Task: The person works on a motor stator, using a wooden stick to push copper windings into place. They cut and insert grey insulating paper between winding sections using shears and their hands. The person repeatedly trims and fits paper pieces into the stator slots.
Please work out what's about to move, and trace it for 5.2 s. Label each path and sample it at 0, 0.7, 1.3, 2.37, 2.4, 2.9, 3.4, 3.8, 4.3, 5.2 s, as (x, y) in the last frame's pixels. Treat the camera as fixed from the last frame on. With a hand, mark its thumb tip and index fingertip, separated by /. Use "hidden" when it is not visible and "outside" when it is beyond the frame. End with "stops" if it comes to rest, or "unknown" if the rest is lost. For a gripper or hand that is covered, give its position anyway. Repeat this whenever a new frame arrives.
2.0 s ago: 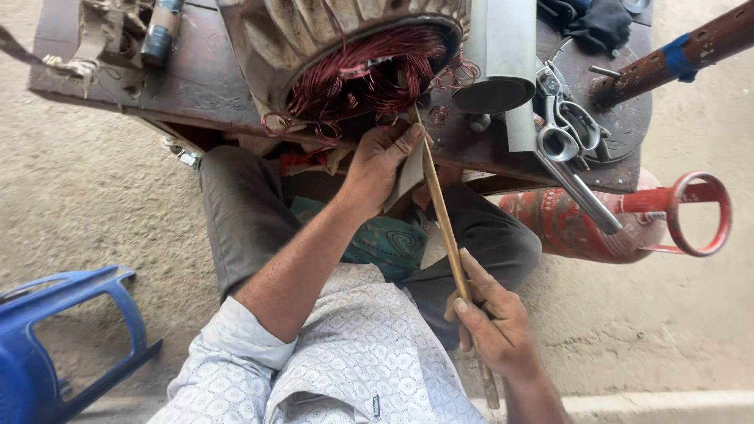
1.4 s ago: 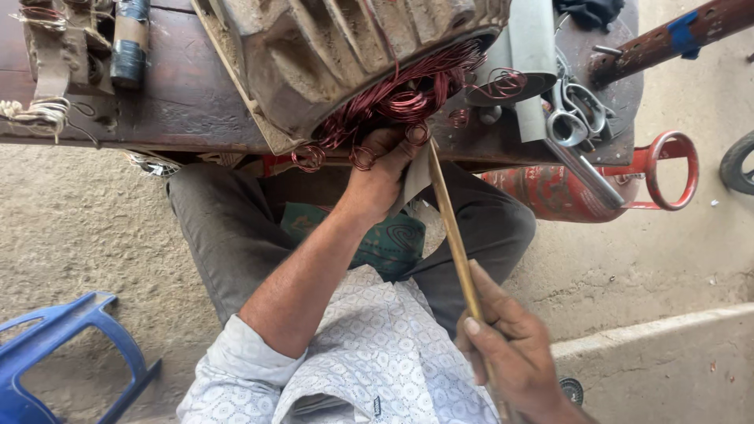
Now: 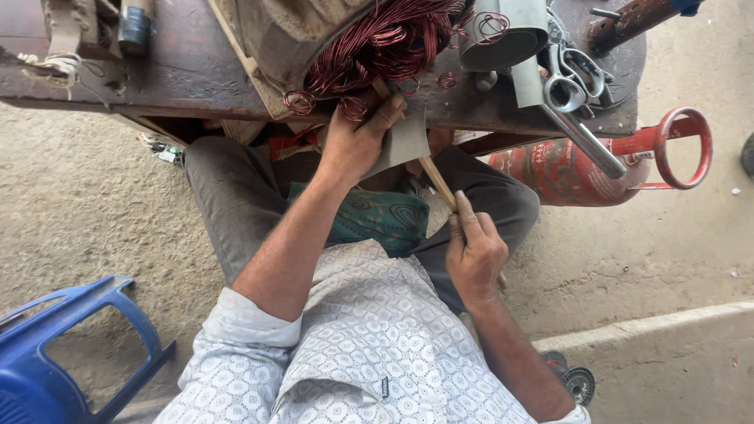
wooden stick: (438, 183) (423, 178) (432, 175) (426, 194) (426, 196) (466, 219) (544, 160) (504, 144) (408, 190) (407, 182)
grey insulating paper strip: (403, 144) (393, 144) (391, 144) (392, 155) (392, 154) (397, 136) (403, 129) (407, 140) (387, 174) (448, 157)
left hand: (400, 101)/(401, 108) (391, 101)/(392, 103) (392, 101)/(390, 102) (399, 111)/(405, 117) (399, 110)/(406, 116) (398, 96)/(409, 96) (409, 89)/(418, 98) (407, 105)/(411, 95) (387, 130)/(390, 128) (393, 170)/(393, 162)
right hand: (453, 217)/(461, 197) (435, 205)/(440, 186) (449, 202)/(452, 182) (440, 237)/(444, 205) (440, 241)/(443, 208) (474, 254)/(472, 207) (542, 178)/(526, 142) (494, 154)/(487, 129) (416, 202)/(406, 192) (436, 167)/(425, 167)

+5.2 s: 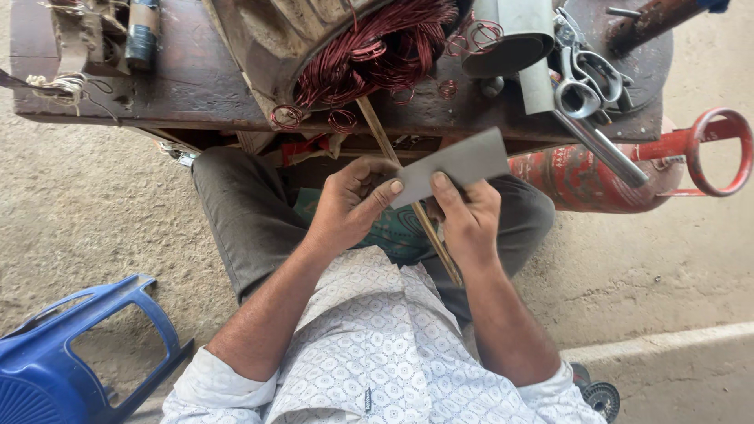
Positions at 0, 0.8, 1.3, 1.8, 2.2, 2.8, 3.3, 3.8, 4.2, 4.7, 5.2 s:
grey insulating paper strip: (450, 167) (489, 121) (415, 104) (415, 108) (392, 122) (362, 131) (340, 130) (335, 126) (339, 118) (314, 123) (301, 128)
left hand: (393, 180)/(394, 172) (453, 112)/(456, 105) (382, 149)/(388, 159) (367, 147)/(364, 146) (369, 153)/(362, 155) (346, 140)/(350, 146) (341, 141)/(342, 142) (322, 136)/(317, 128) (317, 128)/(310, 121) (319, 114)/(325, 118) (306, 120)/(316, 122)
right hand: (437, 178)/(426, 177) (478, 128)/(478, 122) (422, 107)/(421, 102) (415, 112)/(414, 123) (408, 103)/(403, 114) (384, 106)/(381, 106) (378, 107)/(376, 81) (371, 107)/(379, 107) (367, 104)/(373, 105) (361, 101)/(367, 109) (344, 117)/(357, 107)

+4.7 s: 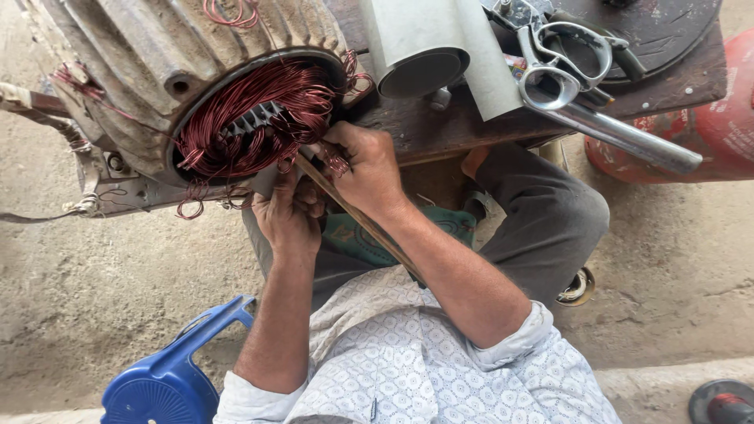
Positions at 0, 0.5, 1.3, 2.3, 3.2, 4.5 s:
grey insulating paper strip: (276, 174) (262, 182) (281, 175) (314, 157) (292, 162) (309, 156)
large metal shears: (551, 53) (551, 53) (551, 53) (551, 53) (551, 53) (608, 94)
left hand: (282, 163)/(292, 164) (273, 171)/(287, 169) (305, 169)/(316, 166) (314, 164)/(324, 163) (283, 174)/(296, 176) (299, 176)/(308, 165)
right hand: (313, 143)/(323, 148) (304, 161)/(314, 148) (321, 148)/(317, 144) (341, 141)/(344, 149) (431, 161)/(436, 153) (616, 142)/(626, 128)

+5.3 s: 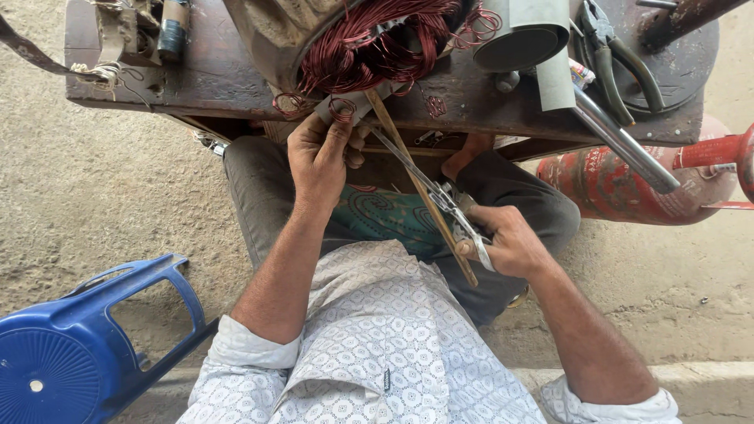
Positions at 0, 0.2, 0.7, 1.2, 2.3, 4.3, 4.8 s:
wooden stick: (422, 188) (422, 188) (422, 188) (422, 188) (422, 188) (634, 131) (618, 101)
grey insulating paper strip: (351, 104) (354, 105) (370, 103) (363, 103) (371, 100) (375, 94) (366, 109)
large metal shears: (438, 196) (433, 185) (445, 172) (441, 165) (515, 182) (481, 115) (481, 115)
left hand: (344, 115)/(354, 115) (350, 117)/(359, 114) (366, 121)/(375, 118) (362, 120)/(372, 124) (368, 151)/(365, 142) (387, 107)/(399, 111) (375, 117)/(388, 117)
right hand: (453, 252)/(462, 228) (447, 243)/(463, 224) (463, 224)/(480, 210) (462, 214)/(475, 201) (509, 230)/(526, 223) (593, 69)/(602, 45) unknown

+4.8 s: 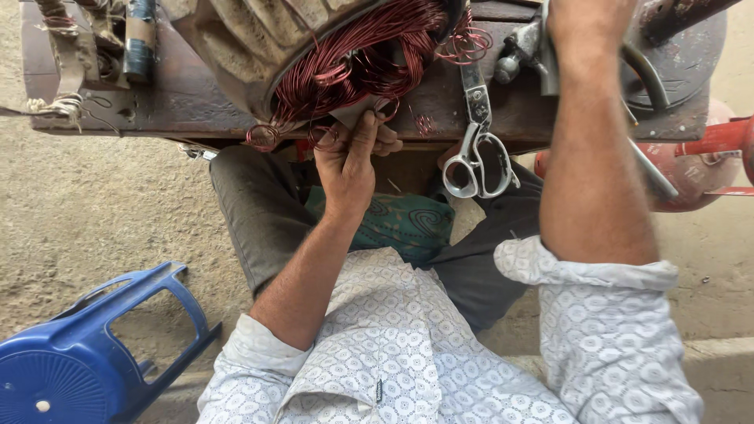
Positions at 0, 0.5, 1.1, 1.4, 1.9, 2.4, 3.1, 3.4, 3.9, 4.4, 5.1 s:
wooden stick: (622, 97) (605, 56) stops
left hand: (367, 120)/(380, 118) (362, 119)/(374, 114) (356, 128)/(365, 121) (346, 128)/(351, 126) (358, 126)/(361, 120) (361, 120)/(365, 109) (386, 173)/(322, 106) (376, 156)/(343, 111) (376, 139)/(370, 123) (338, 130)/(346, 127) (362, 158)/(367, 146)

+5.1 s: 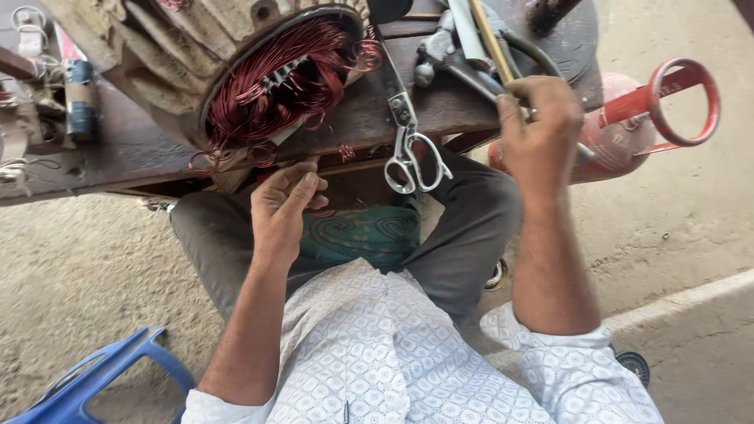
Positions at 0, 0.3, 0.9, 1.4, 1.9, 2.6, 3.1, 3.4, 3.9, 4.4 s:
large metal shears: (403, 120) (403, 120) (447, 147) (416, 127) (422, 113) (414, 118) (433, 140) (411, 186) (382, 198) (425, 80)
left hand: (312, 178)/(315, 168) (339, 194)/(344, 185) (324, 168)/(329, 160) (336, 165)/(340, 151) (331, 140)/(339, 137) (325, 137)/(334, 136) (315, 156)/(313, 133) (318, 163)/(310, 122) (311, 151)/(307, 114) (350, 151)/(346, 135)
right hand: (514, 96)/(518, 94) (434, 151)/(443, 140) (464, 191)/(483, 170) (463, 165)/(461, 130) (471, 140)/(462, 98) (456, 142)/(456, 122) (477, 169)/(472, 146) (420, 235)/(422, 235) (382, 245)/(387, 247) (417, 110)/(418, 120)

